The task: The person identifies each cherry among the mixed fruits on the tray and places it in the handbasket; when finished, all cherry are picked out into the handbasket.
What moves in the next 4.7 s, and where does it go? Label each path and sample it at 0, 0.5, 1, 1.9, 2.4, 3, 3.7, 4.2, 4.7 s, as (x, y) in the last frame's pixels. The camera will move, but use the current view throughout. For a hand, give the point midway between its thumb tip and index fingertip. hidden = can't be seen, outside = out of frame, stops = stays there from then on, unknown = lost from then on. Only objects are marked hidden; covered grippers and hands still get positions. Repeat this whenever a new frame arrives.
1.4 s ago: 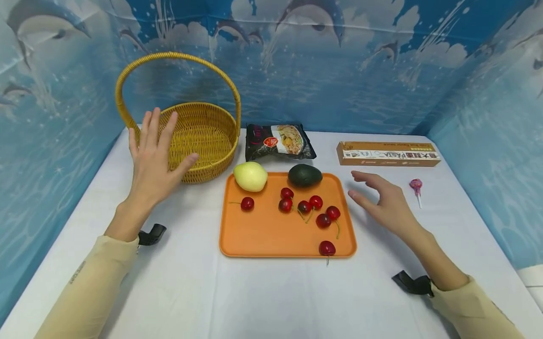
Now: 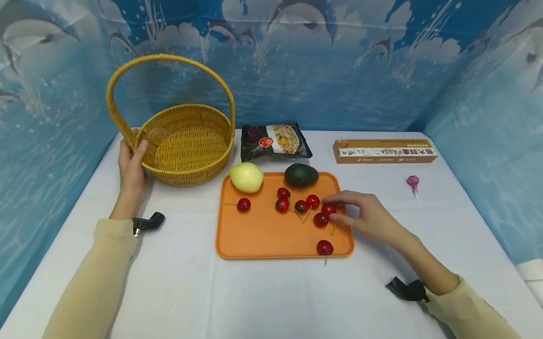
red cherry: (329, 210) (328, 211) (329, 209) (304, 167) (260, 154) (225, 147) (212, 142) stops
right hand: (335, 210) (334, 212) (335, 210) (310, 168) (266, 153) (230, 146) (224, 154) (245, 165) (271, 186)

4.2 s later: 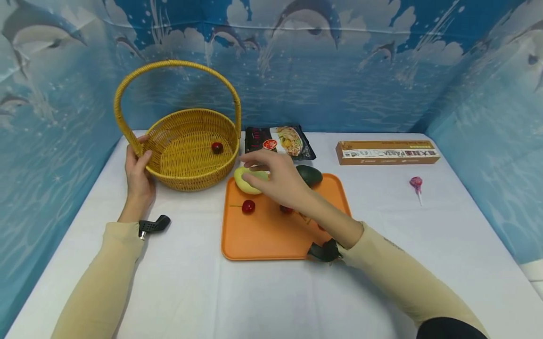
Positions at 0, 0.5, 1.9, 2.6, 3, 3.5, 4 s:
red cherry: (286, 208) (286, 208) (284, 213) (282, 208) (271, 200) (251, 182) (230, 155)
right hand: (250, 168) (276, 189) (287, 213) (284, 213) (274, 203) (256, 182) (235, 155)

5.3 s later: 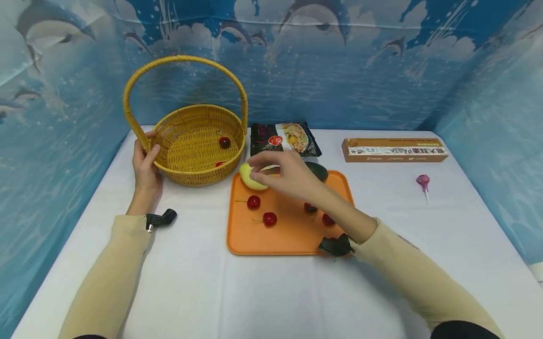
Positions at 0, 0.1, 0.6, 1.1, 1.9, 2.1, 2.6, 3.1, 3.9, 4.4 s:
red cherry: (270, 219) (270, 219) (270, 219) (270, 218) (272, 215) (272, 215) (271, 215) (270, 203) (235, 155) (227, 155)
right hand: (258, 170) (262, 176) (273, 201) (273, 213) (274, 219) (274, 218) (274, 217) (272, 205) (238, 158) (235, 150)

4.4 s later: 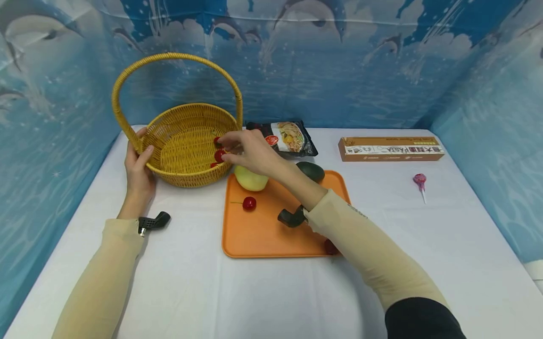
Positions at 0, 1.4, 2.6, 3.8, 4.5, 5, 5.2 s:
red cherry: (249, 203) (249, 203) (249, 217) (236, 164) (219, 150) (215, 159) (215, 159)
right hand: (229, 150) (258, 196) (253, 221) (240, 165) (223, 149) (223, 144) (231, 145)

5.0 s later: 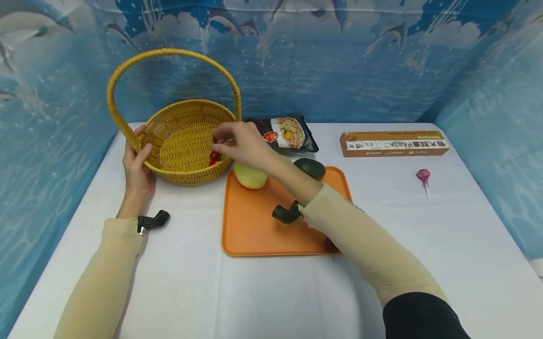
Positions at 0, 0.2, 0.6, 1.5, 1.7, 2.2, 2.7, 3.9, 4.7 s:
dark red cherry: (308, 205) (308, 205) (308, 205) (308, 205) (308, 205) (308, 205) (307, 209) (299, 201) (256, 154)
right hand: (221, 142) (229, 143) (251, 152) (293, 176) (307, 182) (315, 201) (308, 210) (302, 206) (259, 158)

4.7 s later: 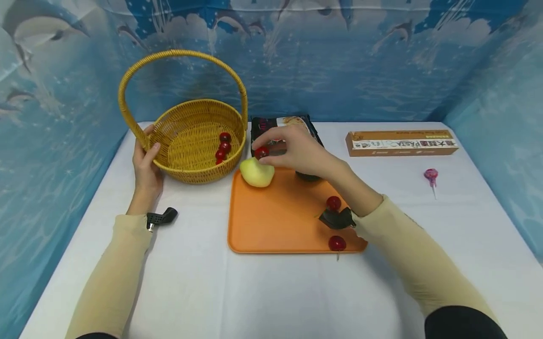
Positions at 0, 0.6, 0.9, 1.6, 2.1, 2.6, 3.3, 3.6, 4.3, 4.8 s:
dark red cherry: (261, 153) (226, 140) (194, 149) stops
right hand: (265, 156) (228, 142) (221, 137) (244, 139) (271, 159) (291, 170) (325, 177) (336, 180) (336, 201) (333, 203)

